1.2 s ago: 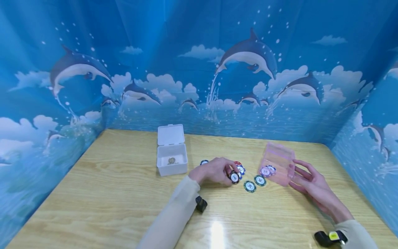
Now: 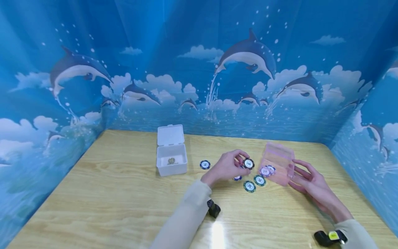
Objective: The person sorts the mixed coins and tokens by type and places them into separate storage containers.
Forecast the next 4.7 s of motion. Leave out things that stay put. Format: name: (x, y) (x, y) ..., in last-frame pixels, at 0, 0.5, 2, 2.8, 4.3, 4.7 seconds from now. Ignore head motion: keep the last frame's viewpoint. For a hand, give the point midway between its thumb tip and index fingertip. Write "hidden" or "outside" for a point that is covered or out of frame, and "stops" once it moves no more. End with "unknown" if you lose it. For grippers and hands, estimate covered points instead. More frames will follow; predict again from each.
black poker chip: (248, 163) (259, 161) (274, 175) stops
left hand: (250, 166) (261, 163) (270, 164) (241, 162) (236, 176) (235, 175)

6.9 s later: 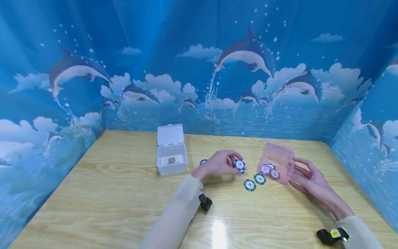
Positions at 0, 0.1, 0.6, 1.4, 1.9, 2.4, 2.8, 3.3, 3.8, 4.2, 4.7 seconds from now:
blue poker chip: (239, 164) (241, 163) (253, 160) (268, 160) (268, 170) stops
left hand: (241, 167) (243, 166) (255, 162) (270, 162) (270, 162) (268, 163) (261, 167) (251, 181) (251, 187) stops

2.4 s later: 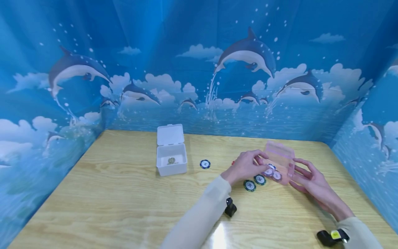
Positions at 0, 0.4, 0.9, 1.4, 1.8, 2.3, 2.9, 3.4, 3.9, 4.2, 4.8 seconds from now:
green poker chip: (249, 185) (249, 185) (250, 186) (250, 185) (249, 185) (247, 184) (246, 186) (249, 179) (253, 169) (259, 165) (267, 162)
left hand: (269, 164) (261, 168) (251, 182) (251, 187) (250, 188) (251, 188) (248, 190) (251, 183) (256, 173) (262, 168) (270, 164)

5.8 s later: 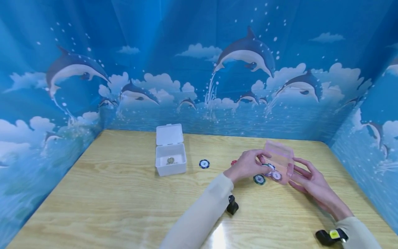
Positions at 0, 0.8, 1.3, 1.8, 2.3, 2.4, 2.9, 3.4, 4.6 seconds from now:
left hand: (271, 164) (258, 163) (243, 167) (241, 170) (240, 171) (239, 171) (237, 173) (237, 173) (245, 166)

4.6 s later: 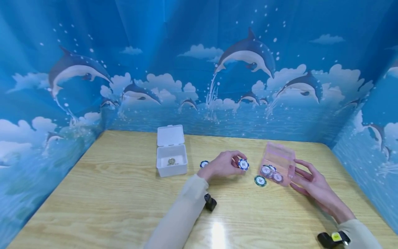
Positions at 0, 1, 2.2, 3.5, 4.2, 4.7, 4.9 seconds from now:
blue poker chip: (243, 165) (263, 159) (270, 167) stops
left hand: (246, 166) (266, 160) (272, 161) (258, 166) (258, 179) (254, 185) (257, 182)

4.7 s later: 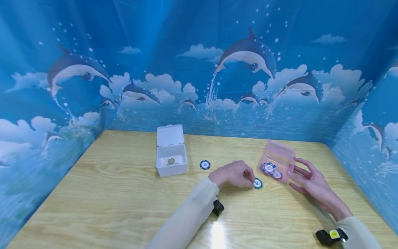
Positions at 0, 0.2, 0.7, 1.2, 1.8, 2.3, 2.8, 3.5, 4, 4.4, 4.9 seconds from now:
green poker chip: (257, 183) (257, 183) (256, 184) (255, 183) (253, 184) (253, 182) (253, 177) (260, 163) (269, 156) (272, 158) (271, 168)
left hand: (254, 186) (256, 183) (256, 186) (255, 185) (256, 187) (256, 187) (256, 182) (263, 166) (273, 158) (275, 160) (275, 162)

